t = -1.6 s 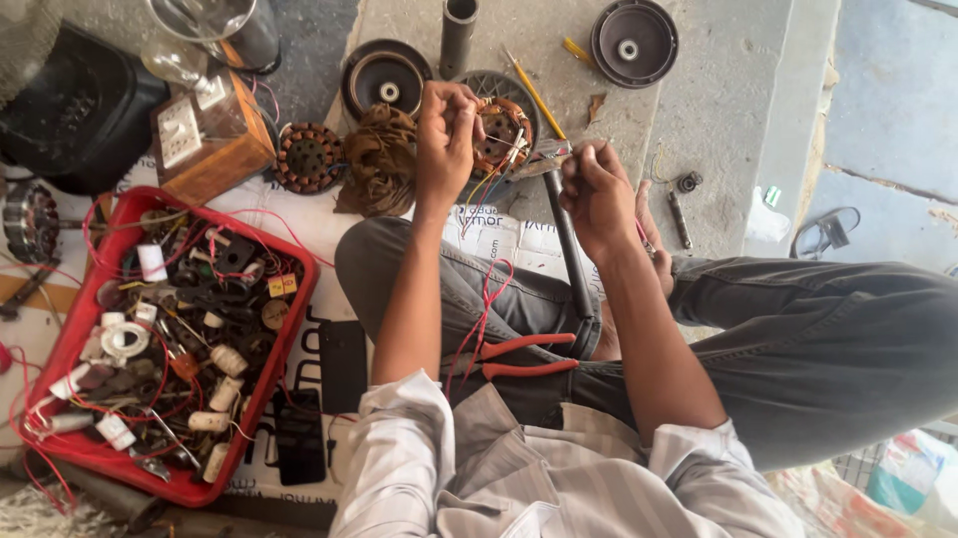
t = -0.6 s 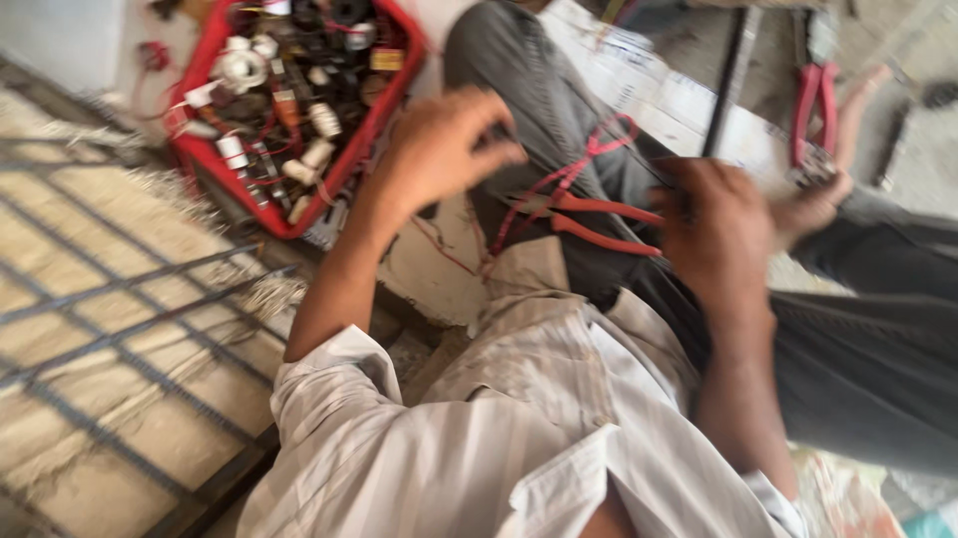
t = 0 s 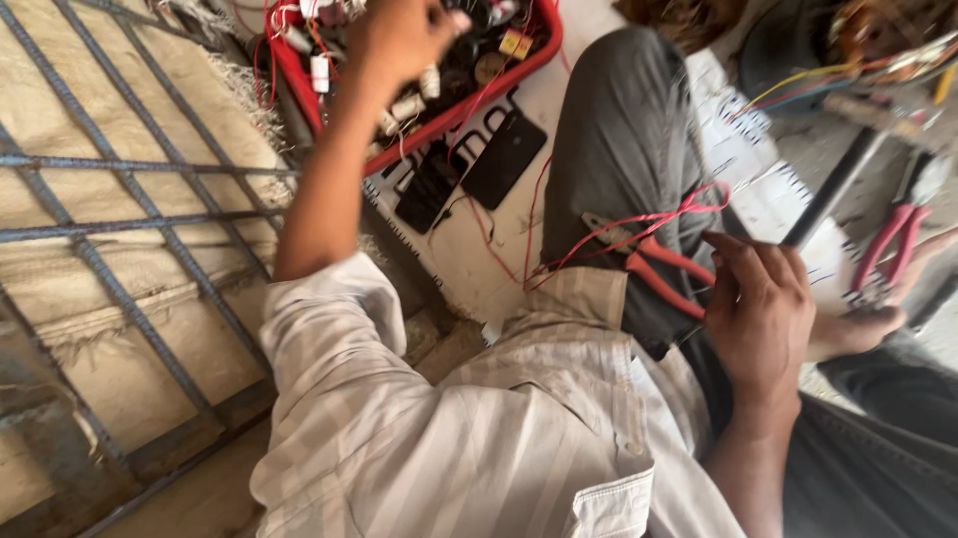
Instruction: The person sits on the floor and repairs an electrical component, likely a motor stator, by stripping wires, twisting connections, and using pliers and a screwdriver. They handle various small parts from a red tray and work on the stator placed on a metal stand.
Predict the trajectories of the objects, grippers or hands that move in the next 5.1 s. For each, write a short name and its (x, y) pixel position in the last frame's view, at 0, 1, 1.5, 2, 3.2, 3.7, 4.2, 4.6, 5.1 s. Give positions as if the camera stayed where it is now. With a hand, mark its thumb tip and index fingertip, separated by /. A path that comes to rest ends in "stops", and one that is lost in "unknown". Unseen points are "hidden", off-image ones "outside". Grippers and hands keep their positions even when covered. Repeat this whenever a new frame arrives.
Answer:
black-handled scissors: hidden hidden hidden hidden (770, 304) (784, 294) (922, 351) (905, 345) (890, 361)
long thin red wire: (666, 218) (576, 255) (611, 185) (636, 189) (706, 267) (700, 237) (691, 234) (679, 229) (677, 234)
right hand: (723, 259)/(707, 239) (704, 257)/(697, 220) (699, 250)/(683, 215) (709, 234)/(699, 201) (778, 323)/(796, 335) (804, 335)/(802, 306) (881, 364)/(926, 338) (881, 397)/outside (890, 400)/outside

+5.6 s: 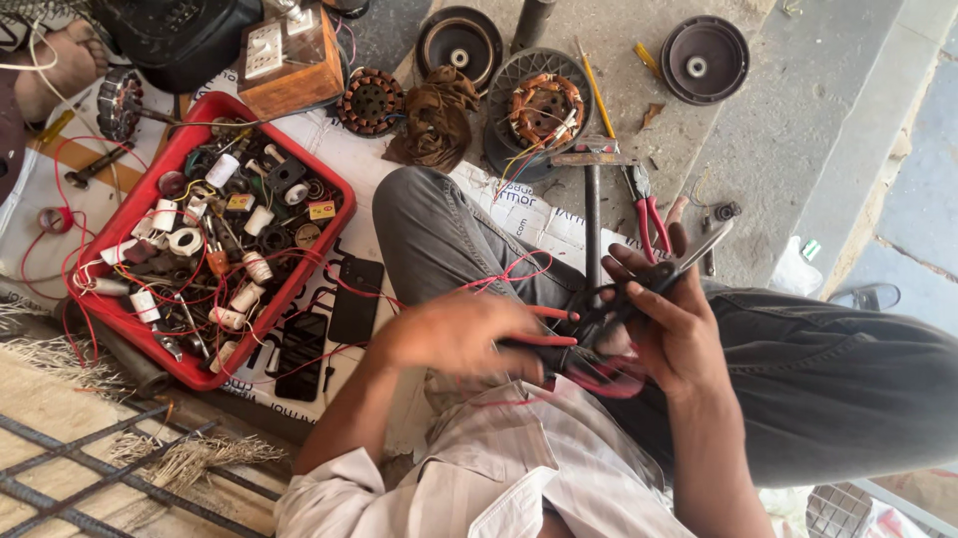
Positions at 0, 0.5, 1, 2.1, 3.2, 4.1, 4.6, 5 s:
copper-wound motor stator with coloured leads: (546, 111) (546, 111) (546, 111) (571, 113) stops
black-handled scissors: (644, 287) (564, 253) (569, 193) (585, 172) (627, 210) (588, 172) stops
long thin red wire: (506, 276) (477, 287) (516, 290) (547, 259) (561, 277) (533, 266) stops
left hand: (532, 383)/(546, 342) (569, 231)/(575, 230) (588, 153)/(585, 153) (563, 123)/(566, 119) (591, 152)/(579, 133) (572, 119)/(569, 114) stops
right hand: (633, 292)/(671, 219) (561, 312)/(601, 221) (559, 268)/(579, 198) (602, 202)/(575, 214) (700, 254)/(634, 209) (615, 196)/(571, 187) (607, 196)/(565, 187) (604, 198)/(567, 199)

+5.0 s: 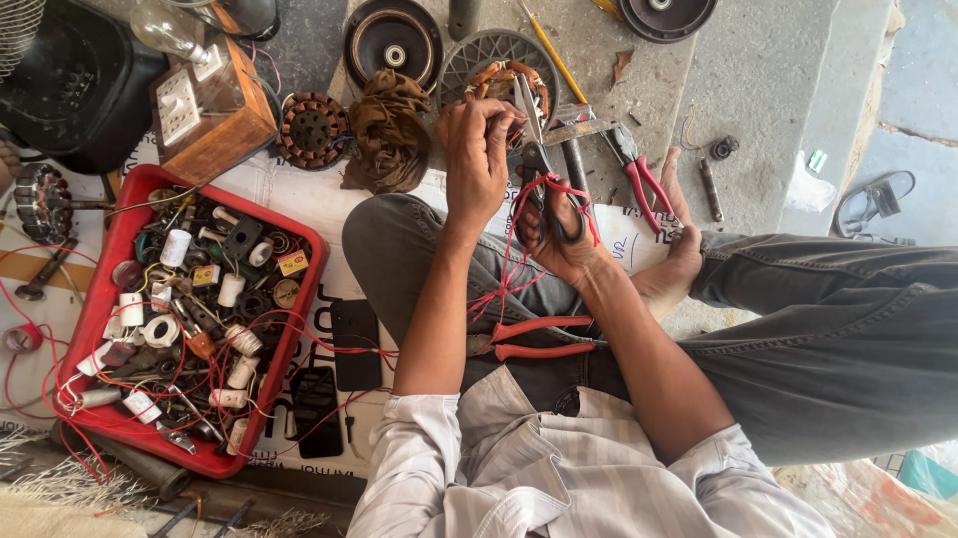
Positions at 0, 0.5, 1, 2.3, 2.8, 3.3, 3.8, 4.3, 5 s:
copper-wound motor stator with coloured leads: (507, 99) (508, 100) (497, 101) (497, 101) (483, 108) (487, 97) (487, 100) stops
black-handled scissors: (539, 158) (537, 161) (530, 171) (221, 342) (250, 389) (278, 433) stops
long thin red wire: (509, 269) (508, 271) (504, 289) (449, 299) stops
left hand: (510, 116)/(509, 115) (505, 115)/(506, 115) (462, 109)/(465, 109) (291, 288)/(278, 286) (333, 291)/(312, 274) (497, 133)/(484, 114) (486, 130)/(480, 113) (478, 127)/(478, 120) (462, 125)/(466, 114)
right hand: (568, 182)/(529, 189) (570, 183)/(531, 192) (561, 205)/(521, 188) (487, 284)/(436, 261) (515, 126)/(494, 116) (511, 127)/(503, 104) (520, 123)/(502, 105) (524, 118)/(512, 101) (508, 133)/(504, 105)

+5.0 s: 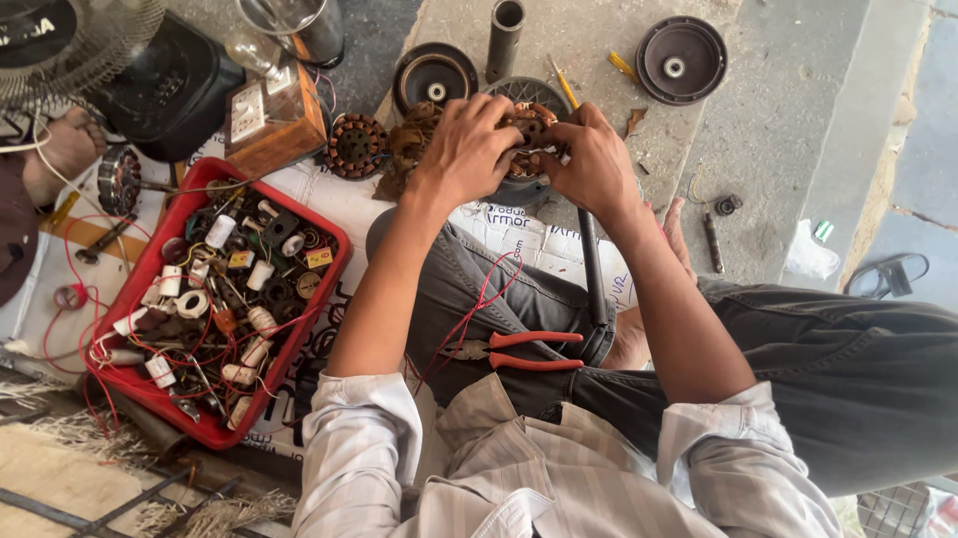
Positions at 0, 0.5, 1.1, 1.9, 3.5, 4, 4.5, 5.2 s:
copper-wound motor stator with coloured leads: (527, 138) (525, 143) (527, 125) (529, 158) (508, 138) stops
flat pale yellow blade tool: hidden hidden hidden hidden hidden (425, 208) (352, 191) (635, 145)
left hand: (505, 152)/(509, 143) (499, 121)/(523, 117) (535, 161)/(533, 122) (526, 197)/(520, 138) (367, 200)/(382, 194) (404, 210)/(406, 207) (357, 209)/(335, 153) (530, 227)/(483, 123)
right hand: (544, 159)/(543, 135) (537, 159)/(542, 144) (809, 73)/(812, 66) (777, 194)/(796, 186) unknown

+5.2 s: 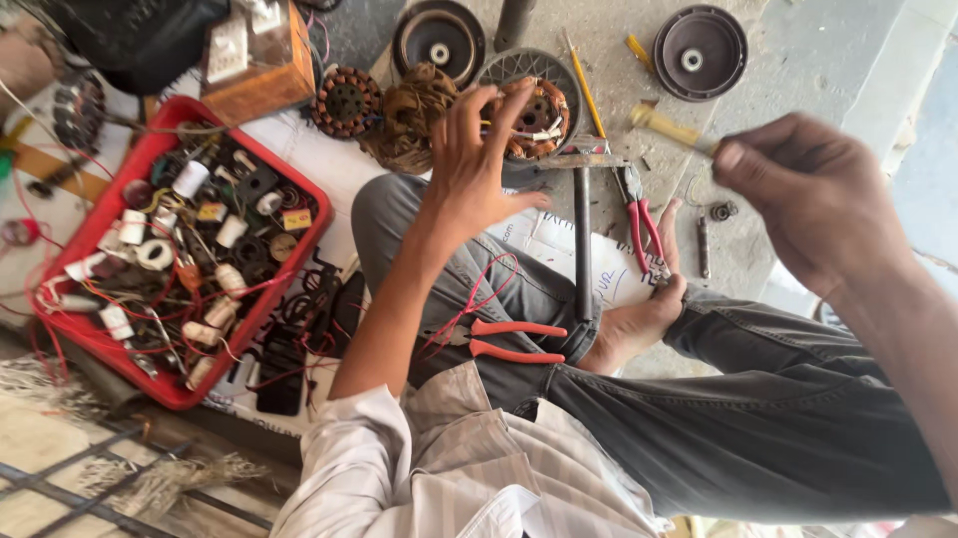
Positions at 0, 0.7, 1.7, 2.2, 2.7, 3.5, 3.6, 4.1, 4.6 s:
copper-wound motor stator with coloured leads: (530, 117) (518, 118) (487, 139) (450, 156) (429, 159) (433, 132) (441, 138) (426, 148) (413, 129)
pink-handled pliers: (638, 212) (638, 212) (638, 212) (638, 212) (638, 212) (638, 212) (638, 212) (680, 156) (28, 280)
dark grey spool stand: (527, 82) (527, 82) (527, 82) (638, 133) (718, 137) (786, 141) (804, 105) stops
flat pale yellow blade tool: (677, 131) (662, 211) (643, 191) (767, 122) (765, 129) (763, 136) (763, 137) (722, 142) (24, 184)
left hand: (547, 204)/(523, 89) (538, 168)/(497, 49) (504, 193)/(460, 104) (461, 187)/(438, 125) (426, 196)/(435, 142) (428, 171)/(429, 126) (443, 168)/(434, 128) (452, 153)/(455, 142) (426, 137)/(421, 104)
right hand: (729, 156)/(728, 153) (696, 243)/(689, 240) (604, 202)/(594, 203) (697, 147)/(706, 137) (871, 136)/(863, 143) (835, 128)/(827, 142) (720, 162)/(746, 157) (666, 159)/(673, 185) (38, 259)/(69, 247)

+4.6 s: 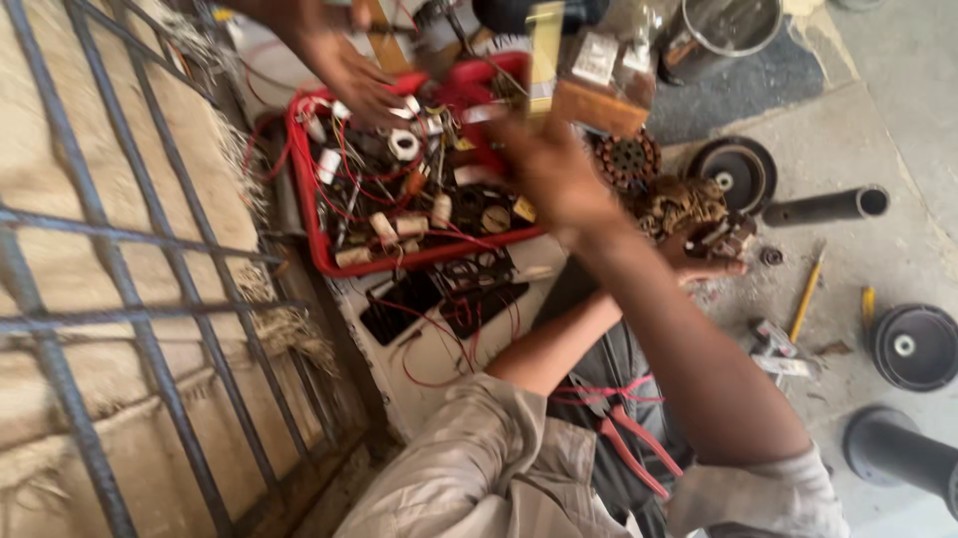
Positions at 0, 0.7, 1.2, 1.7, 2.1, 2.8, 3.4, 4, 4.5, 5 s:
copper-wound motor stator with coloured leads: (718, 239) (726, 230) (703, 223) (723, 231) (740, 239) (797, 265) outside outside outside outside
pink-handled pliers: (476, 117) (440, 142) (421, 155) stops
orange-handled pliers: (632, 444) (632, 444) (671, 465) (656, 123) (511, 47) hidden hidden hidden hidden hidden
flat pale yellow blade tool: (543, 57) (702, 428) (721, 472) (804, 101) (596, 24) outside outside outside outside outside
left hand: (736, 260)/(737, 227) (744, 262)/(737, 235) (719, 243)/(719, 227) (726, 249)/(729, 236) (741, 263)/(748, 244) (790, 311)/(802, 260) outside outside outside outside
right hand: (493, 109)/(492, 110) (673, 413)/(665, 414) (699, 470)/(700, 457) (714, 138)/(722, 102) (554, 79)/(550, 67) outside outside outside outside outside

